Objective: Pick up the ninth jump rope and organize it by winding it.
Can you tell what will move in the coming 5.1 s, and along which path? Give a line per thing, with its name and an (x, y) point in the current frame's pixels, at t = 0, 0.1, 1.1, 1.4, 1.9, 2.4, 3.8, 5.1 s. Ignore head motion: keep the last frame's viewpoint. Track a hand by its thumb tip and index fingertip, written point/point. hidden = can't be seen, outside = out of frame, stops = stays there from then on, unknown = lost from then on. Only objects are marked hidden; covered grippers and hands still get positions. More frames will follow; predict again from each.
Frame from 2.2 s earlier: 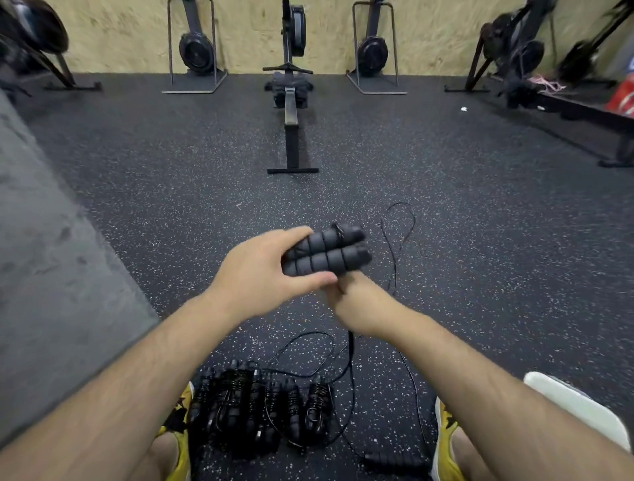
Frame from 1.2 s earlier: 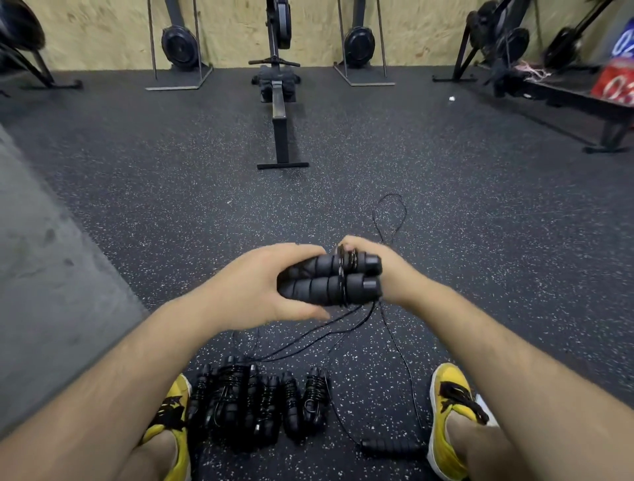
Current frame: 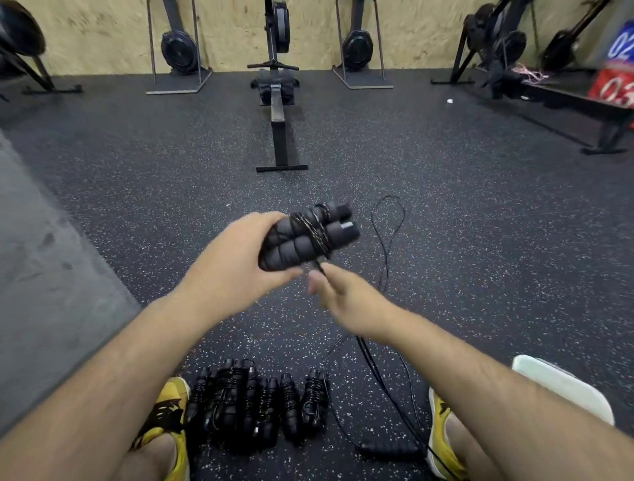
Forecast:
black jump rope with foam handles: (308, 238) (291, 237) (302, 264) (309, 305) (326, 268) (291, 303) (314, 239) (311, 236)
left hand: (302, 273)/(295, 234) (276, 265)/(270, 229) (277, 283)/(281, 255) (282, 311)/(302, 280) (299, 290)/(310, 254) (267, 309)/(284, 285) (326, 266)/(295, 252) (298, 242)/(301, 212)
right hand: (313, 277)/(313, 295) (299, 302)/(308, 314) (290, 328)/(305, 336) (317, 283)/(320, 287) (304, 304)/(306, 313) (296, 293)/(307, 300) (326, 261)/(325, 272) (326, 267)/(334, 277)

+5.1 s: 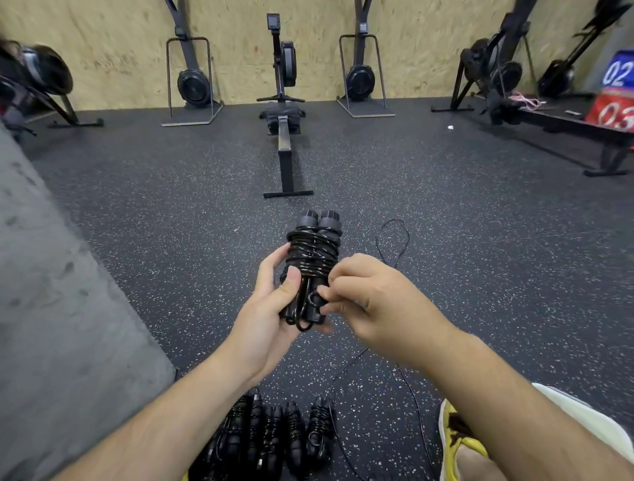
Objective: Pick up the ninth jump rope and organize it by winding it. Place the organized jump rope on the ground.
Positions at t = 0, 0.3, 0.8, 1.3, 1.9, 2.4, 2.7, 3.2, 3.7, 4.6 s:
black jump rope with foam handles: (312, 266) (321, 268) (324, 267) (307, 259) (315, 267) (290, 268) (275, 275) (268, 305) (283, 382) (278, 431)
black jump rope with foam handles: (411, 397) (411, 397) (411, 397) (411, 397) (411, 397) (411, 397) (411, 397) (411, 397) (411, 397) (366, 443)
left hand: (300, 272)/(303, 243) (315, 279)/(312, 245) (333, 283)/(315, 246) (302, 268)/(304, 240) (315, 290)/(306, 250) (306, 282)/(274, 245) (288, 286)/(259, 256) (271, 331)/(250, 289) (280, 405)/(275, 385) (361, 463)/(364, 456)
right hand: (326, 295)/(335, 305) (341, 309)/(346, 316) (329, 295)/(328, 302) (327, 286)/(323, 275) (326, 297)/(328, 292) (318, 299)/(309, 284) (293, 301)/(290, 283) (252, 307)/(276, 295) (280, 389)/(295, 385) (365, 463)/(361, 445)

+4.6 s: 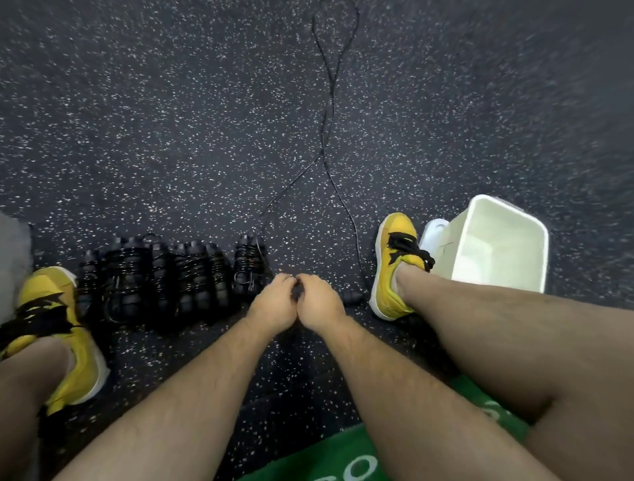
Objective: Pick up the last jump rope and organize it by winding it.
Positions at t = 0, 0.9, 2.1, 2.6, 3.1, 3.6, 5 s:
black jump rope with foam handles: (299, 292) (343, 308) (287, 337) hidden hidden hidden hidden
left hand: (296, 295)/(299, 286) (333, 327)/(343, 333) (295, 260)/(307, 273) (316, 172)/(325, 188) unknown
right hand: (300, 294)/(296, 278) (351, 280)/(352, 282) (285, 240)/(285, 265) (275, 114)/(289, 150) unknown

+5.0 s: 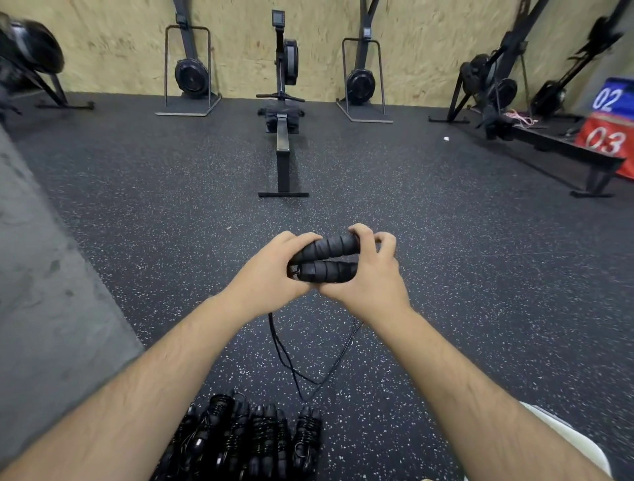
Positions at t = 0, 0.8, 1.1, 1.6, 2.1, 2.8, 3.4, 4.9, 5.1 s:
black jump rope with foam handles: (325, 259) (325, 273) (329, 253) (312, 250) (313, 263) (326, 275) (329, 268) (315, 271) (313, 293)
left hand: (311, 280)/(326, 240) (311, 291)/(312, 261) (313, 271)/(302, 250) (314, 275)/(294, 239) (319, 286)/(305, 243) (329, 298)/(309, 266) (337, 295)/(318, 262) (306, 294)/(308, 250) (308, 311)/(313, 273)
right hand: (319, 285)/(349, 230) (324, 287)/(340, 256) (320, 290)/(343, 242) (297, 305)/(311, 316) (341, 277)/(347, 285) (344, 273)/(355, 277) (343, 287)/(334, 279) (332, 313)/(341, 316) (333, 301)/(334, 300)

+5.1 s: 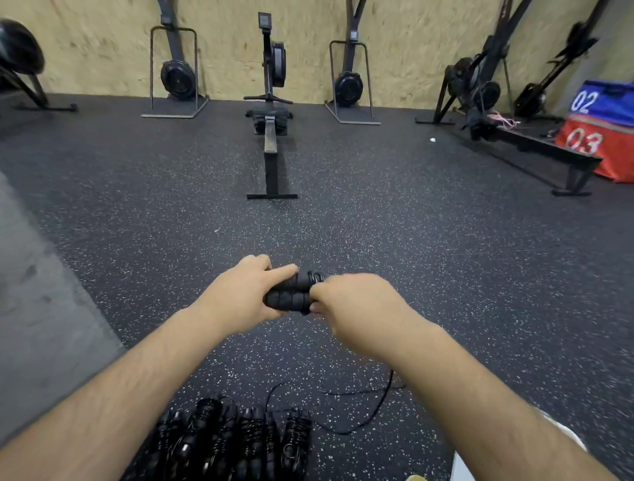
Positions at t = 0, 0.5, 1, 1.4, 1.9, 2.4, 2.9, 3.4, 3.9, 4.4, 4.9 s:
black jump rope with foam handles: (295, 293) (309, 270) (298, 297) (321, 289) (288, 287) (318, 277) (289, 308) (309, 278) (295, 315) (315, 250) (275, 235)
left hand: (291, 311)/(296, 273) (307, 302)/(306, 264) (287, 314)/(299, 276) (307, 319)/(313, 272) (271, 302)/(285, 271) (290, 306)/(299, 263) (263, 311)/(291, 293) (272, 295)/(287, 245) (268, 313)/(290, 292) (309, 289)/(308, 243) (283, 249)/(268, 217)
right hand: (313, 300)/(315, 299) (314, 301)/(311, 310) (310, 280)/(315, 283) (331, 306)/(320, 314) (301, 299)/(309, 304) (315, 310)/(308, 315) (293, 287)/(300, 290) (295, 320)/(291, 322) (289, 288)/(289, 286) (307, 277)/(305, 285) (290, 281)/(289, 244)

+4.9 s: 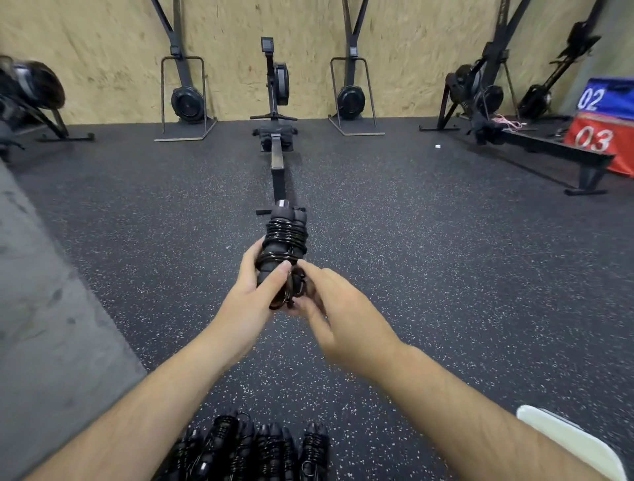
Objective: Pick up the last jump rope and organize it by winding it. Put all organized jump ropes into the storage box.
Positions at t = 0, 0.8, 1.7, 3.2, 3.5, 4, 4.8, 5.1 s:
black jump rope with foam handles: (283, 253) (292, 255) (288, 255) (253, 448) (224, 449) stops
white plastic storage box: (575, 443) (575, 443) (575, 443) (575, 443) (575, 443) outside (509, 467) outside
left hand: (291, 265)/(276, 234) (289, 267)/(280, 228) (285, 262)/(281, 235) (242, 460)/(237, 444) (312, 424)/(316, 413) (517, 475)/(523, 440) (375, 431)/(384, 397) (335, 470)/(344, 439)
right hand: (300, 295)/(297, 259) (317, 285)/(308, 276) (304, 284)/(299, 266) (259, 450)/(263, 441) (319, 438)/(321, 417) (528, 467)/(537, 431) (457, 473)/(448, 421) outside/(415, 451)

